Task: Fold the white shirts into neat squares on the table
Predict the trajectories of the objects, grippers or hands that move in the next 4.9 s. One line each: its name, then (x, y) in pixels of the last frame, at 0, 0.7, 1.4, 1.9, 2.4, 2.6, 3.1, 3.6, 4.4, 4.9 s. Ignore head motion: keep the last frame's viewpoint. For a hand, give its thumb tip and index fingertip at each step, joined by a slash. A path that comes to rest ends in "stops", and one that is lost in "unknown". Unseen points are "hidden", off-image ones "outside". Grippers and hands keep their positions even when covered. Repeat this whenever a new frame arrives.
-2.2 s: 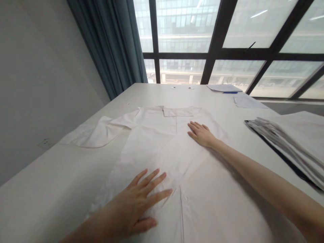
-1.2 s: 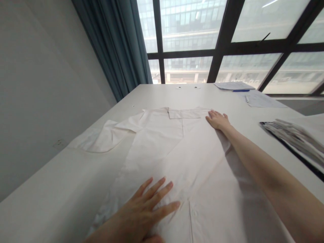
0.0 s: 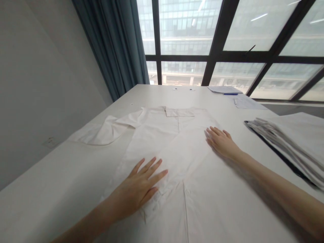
left hand: (156, 188)/(168, 174) (159, 203)/(174, 188) (158, 206)/(172, 188) (158, 203)/(171, 188) (157, 192)/(161, 194) (157, 192)/(161, 195) (158, 188)/(160, 191) (159, 189)/(160, 193) (158, 193)/(160, 194) (158, 198)/(169, 193)
right hand: (206, 140)/(204, 132) (217, 140)/(215, 133) (209, 149)/(201, 143) (209, 149)/(201, 143) (209, 149)/(201, 143) (209, 149)/(201, 143) (207, 155)/(196, 150) (172, 178)/(173, 174) (181, 173)/(178, 172) (181, 171)/(180, 172)

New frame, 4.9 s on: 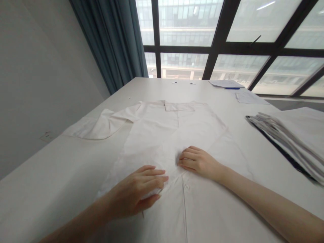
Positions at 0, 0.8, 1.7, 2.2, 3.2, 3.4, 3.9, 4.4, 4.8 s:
left hand: (156, 194)/(168, 188) (155, 194)/(173, 187) (158, 203)/(173, 190) (145, 202)/(161, 188) (153, 195)/(166, 179) (153, 200)/(172, 181) (154, 202)/(174, 187) (157, 209)/(172, 180) (158, 211)/(172, 180)
right hand: (181, 167)/(179, 167) (187, 159)/(182, 162) (186, 160)/(183, 163) (186, 176)/(177, 176) (180, 181)/(171, 178) (185, 160)/(174, 155) (181, 161)/(170, 152) (194, 132)/(189, 126) (171, 158)/(162, 149)

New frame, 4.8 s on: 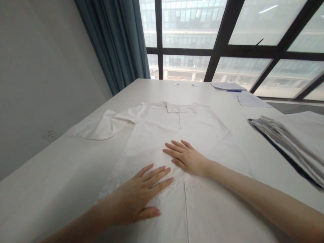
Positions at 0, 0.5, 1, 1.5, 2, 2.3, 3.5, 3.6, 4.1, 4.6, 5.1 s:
right hand: (173, 160)/(163, 151) (188, 130)/(187, 122) (198, 118)/(200, 112) (201, 113)/(203, 109) (201, 113)/(201, 109) (185, 134)/(182, 127) (218, 140)/(214, 133) (218, 140)/(213, 134) (218, 140)/(213, 134) (229, 137)/(218, 133) (255, 153)/(250, 152)

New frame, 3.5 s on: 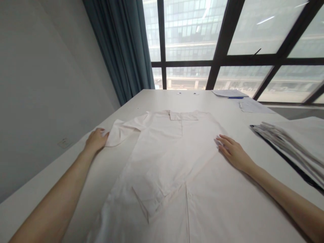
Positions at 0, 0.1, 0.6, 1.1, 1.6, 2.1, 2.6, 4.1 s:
right hand: (219, 147)/(215, 140) (219, 147)/(215, 140) (219, 147)/(214, 140) (228, 143)/(218, 140) (251, 158)/(248, 158) (241, 168)/(239, 169) (240, 192)/(240, 188) (199, 178)/(189, 162)

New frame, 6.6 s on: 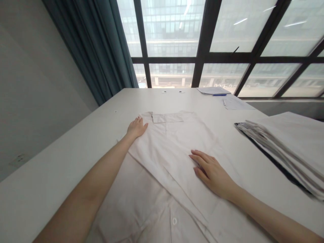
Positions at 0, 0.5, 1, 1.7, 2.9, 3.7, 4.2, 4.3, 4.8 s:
left hand: (147, 124)/(142, 118) (142, 132)/(138, 123) (135, 139)/(131, 130) (150, 156)/(151, 143) (167, 176)/(173, 175) (151, 177)/(161, 163) (175, 166)/(178, 150) (173, 160)/(175, 145) (155, 138)/(153, 128)
right hand: (197, 168)/(190, 158) (197, 168)/(190, 158) (197, 169)/(190, 158) (188, 220)/(172, 196) (193, 199)/(190, 203) (193, 201)/(177, 188) stops

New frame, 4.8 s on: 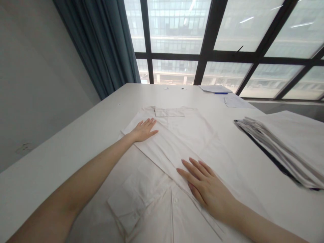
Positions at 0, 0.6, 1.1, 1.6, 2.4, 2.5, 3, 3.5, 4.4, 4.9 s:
left hand: (157, 131)/(155, 121) (153, 121)/(147, 113) (151, 117)/(146, 111) (150, 121)/(152, 120) (146, 139)/(146, 130) (140, 136)/(139, 128) (135, 134)/(134, 128) (135, 134)/(134, 128) (170, 160)/(175, 148) (159, 164)/(174, 162)
right hand: (191, 184)/(177, 171) (191, 184)/(177, 170) (193, 183)/(177, 170) (191, 183)/(177, 170) (191, 184)/(178, 172) (191, 184)/(178, 171) (191, 183)/(178, 171) (191, 184)/(179, 172) (192, 190)/(176, 179) (192, 191)/(176, 181)

